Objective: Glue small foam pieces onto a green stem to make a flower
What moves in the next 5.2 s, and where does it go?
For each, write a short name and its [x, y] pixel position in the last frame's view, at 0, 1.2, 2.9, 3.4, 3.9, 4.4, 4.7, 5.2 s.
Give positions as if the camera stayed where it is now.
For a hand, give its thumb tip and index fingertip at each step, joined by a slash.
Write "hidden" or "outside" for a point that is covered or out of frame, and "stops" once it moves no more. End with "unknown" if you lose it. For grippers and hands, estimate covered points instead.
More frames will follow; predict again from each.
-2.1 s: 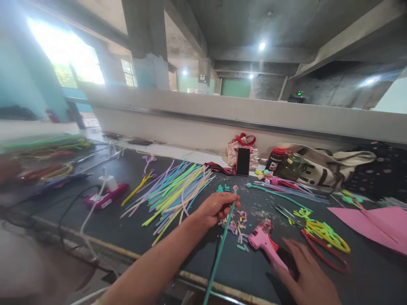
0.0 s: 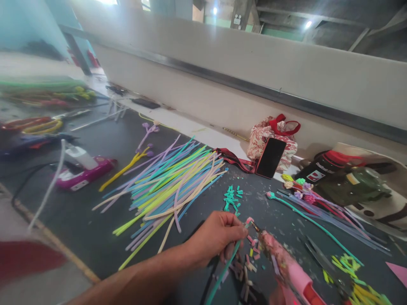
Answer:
green stem with pink bud: [227, 265] [226, 266] [226, 266] [217, 271] [217, 274] [214, 264] [215, 264] [212, 266]
pink hot glue gun: [289, 269] [288, 268] hidden hidden [285, 302] stops
left hand: [249, 232]/[243, 239] [251, 232]/[243, 240] [251, 234]/[242, 241] [246, 221]/[238, 230] [249, 230]/[242, 237] stops
right hand: [237, 235]/[234, 232] [259, 232]/[247, 245] unknown

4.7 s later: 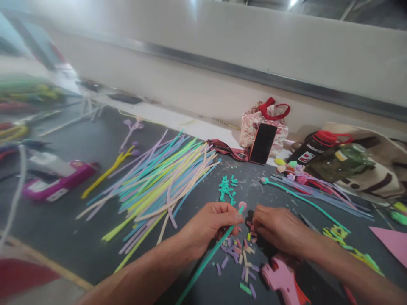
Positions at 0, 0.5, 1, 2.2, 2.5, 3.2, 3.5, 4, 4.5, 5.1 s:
green stem with pink bud: [212, 253] [209, 256] [207, 257] [224, 249] [222, 250] [218, 246] [218, 246] [205, 252] [203, 259] [203, 260]
small pink foam piece: hidden hidden [255, 223] [242, 215] [243, 217] [240, 214] [240, 211] [250, 212] [249, 221] [246, 219]
left hand: [243, 217]/[237, 225] [244, 217]/[237, 225] [244, 217]/[237, 226] [243, 210]/[233, 220] [244, 213]/[237, 224] [242, 209]/[234, 223] [242, 209]/[233, 223] [242, 218]/[235, 225] [246, 227]/[240, 232] [246, 228]/[241, 233]
right hand: [261, 224]/[257, 229] [260, 226]/[256, 232] [262, 220]/[258, 224] [247, 217]/[251, 227] [247, 219]/[251, 230] [242, 213]/[250, 221] [242, 209]/[246, 217] [256, 210]/[259, 218] [254, 218]/[256, 223] [251, 217]/[254, 223]

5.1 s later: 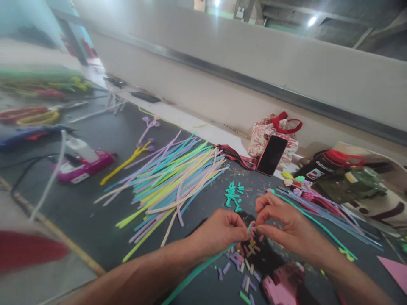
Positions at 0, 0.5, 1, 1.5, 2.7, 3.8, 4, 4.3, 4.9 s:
green stem with pink bud: [209, 262] [205, 266] [203, 267] [201, 264] [196, 265] [211, 256] stops
left hand: [253, 237]/[247, 241] [252, 238]/[246, 242] [253, 238]/[246, 242] [249, 237]/[250, 235] [253, 235]/[247, 240] [256, 229]/[247, 234] [255, 228]/[246, 233] [257, 228]/[246, 232] [252, 219]/[242, 225]
right hand: [259, 226]/[262, 232] [259, 227]/[263, 233] [258, 228]/[263, 235] [257, 228]/[261, 235] [254, 230]/[261, 237] [254, 225]/[256, 230] [254, 226]/[255, 229] [253, 224]/[254, 227] [248, 220]/[246, 214]

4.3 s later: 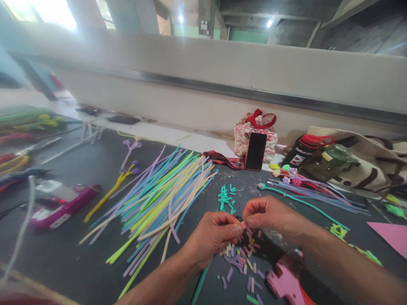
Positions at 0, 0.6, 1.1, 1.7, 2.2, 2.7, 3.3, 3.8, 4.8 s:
green stem with pink bud: [207, 269] [206, 266] [205, 268] [212, 259] [211, 262] [212, 260] [211, 261] [212, 261] [210, 257]
small pink foam piece: [244, 225] hidden hidden [237, 214] [239, 219] [237, 217] [237, 214] [238, 215] [242, 217]
left hand: [247, 226]/[239, 233] [241, 219]/[235, 227] [239, 217]/[234, 224] [235, 222]/[230, 227] [239, 225]/[229, 230] [236, 223]/[226, 228] [234, 221]/[233, 227] [236, 223]/[233, 229] [242, 228]/[234, 232]
right hand: [244, 224]/[247, 226] [238, 221]/[236, 215] [235, 219]/[232, 214] [238, 222]/[232, 215] [240, 225]/[235, 224] [237, 223]/[235, 224] [242, 221]/[235, 217] [239, 220]/[235, 224] [248, 226]/[236, 219]

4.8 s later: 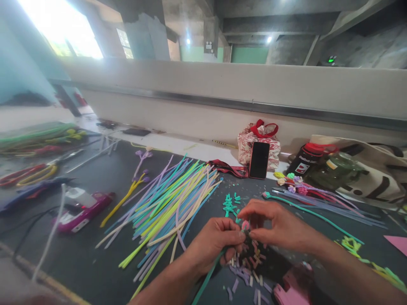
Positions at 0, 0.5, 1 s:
green stem with pink bud: [215, 264] [204, 279] [222, 264]
left hand: [246, 235]/[239, 240] [251, 244]/[244, 241] [244, 234]/[245, 245]
right hand: [252, 234]/[240, 226] [253, 240]/[246, 240] [252, 239]/[242, 229]

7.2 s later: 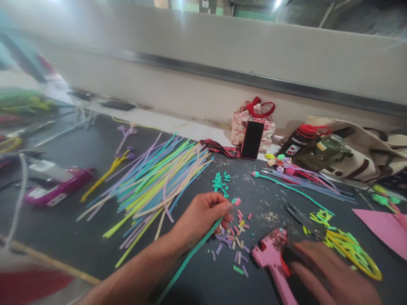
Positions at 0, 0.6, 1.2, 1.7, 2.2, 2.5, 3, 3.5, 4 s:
green stem with pink bud: [197, 247] [198, 246] [196, 243] [195, 235] [197, 233] [193, 233] [187, 247] [172, 276] [167, 284]
small pink foam piece: hidden hidden hidden [225, 198] [231, 198] [234, 198] [240, 198] [240, 206] [237, 206]
left hand: [234, 206]/[229, 213] [233, 205]/[225, 207] [231, 202]/[224, 204] [224, 194]/[217, 195] [223, 194]/[216, 195] [224, 192]/[215, 193] [229, 205]/[224, 207] [224, 208]/[228, 213] [226, 210]/[228, 214]
right hand: [296, 256]/[287, 242] [256, 212]/[251, 218] [229, 206]/[231, 199] [225, 197]/[227, 202] [224, 196]/[226, 202] [222, 193]/[226, 201] [244, 198]/[246, 203] [244, 205]/[249, 214] [241, 205]/[248, 214]

